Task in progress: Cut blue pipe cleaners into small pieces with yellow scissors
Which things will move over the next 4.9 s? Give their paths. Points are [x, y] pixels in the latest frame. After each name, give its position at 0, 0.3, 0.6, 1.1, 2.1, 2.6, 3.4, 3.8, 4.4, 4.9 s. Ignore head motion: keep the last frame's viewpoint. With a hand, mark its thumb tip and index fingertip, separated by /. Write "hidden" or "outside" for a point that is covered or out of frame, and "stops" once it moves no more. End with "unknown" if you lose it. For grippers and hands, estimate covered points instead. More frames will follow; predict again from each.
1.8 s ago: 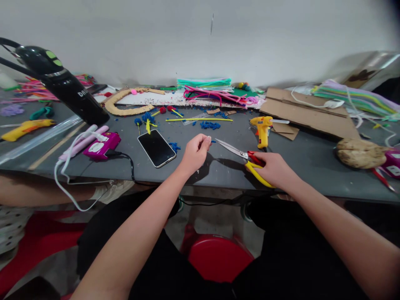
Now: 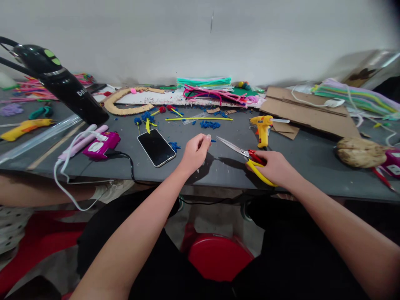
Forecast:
scissors with yellow and red handles: [248, 155] [247, 156] [248, 156] [247, 156] [247, 156] [245, 158] [242, 157] [246, 160] [266, 162] [266, 160]
small blue pipe cleaner piece: [213, 141] [213, 140] [213, 141] [213, 141] [213, 140] [176, 145] hidden hidden hidden hidden
left hand: [212, 136]/[209, 148] [211, 136]/[207, 149] [212, 136]/[206, 150] [212, 137]/[207, 149] [213, 137]/[209, 148] [177, 142]/[170, 147] [196, 140]/[190, 139] [203, 143]/[189, 137] [199, 124]/[202, 119] [203, 120]/[200, 122]
right hand: [248, 165]/[254, 167] [249, 166]/[251, 165] [250, 166]/[250, 164] [251, 166]/[251, 165] [250, 165]/[251, 165] [248, 168]/[251, 166] [247, 166]/[248, 157] [252, 171]/[252, 160] [268, 174]/[274, 166] [272, 173]/[273, 168]

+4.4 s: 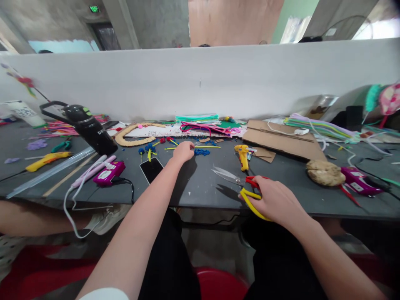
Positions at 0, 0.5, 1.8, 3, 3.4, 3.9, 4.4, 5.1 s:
scissors with yellow and red handles: [244, 183] [245, 182] [231, 180] [228, 186] stops
small blue pipe cleaner piece: hidden [195, 150] [198, 177] stops
left hand: [193, 152]/[195, 148] [196, 149]/[194, 150] [198, 178]/[196, 179] stops
right hand: [246, 194]/[252, 187] [249, 193]/[251, 189] [235, 191]/[235, 182] [232, 196]/[233, 191] [232, 195]/[234, 192] stops

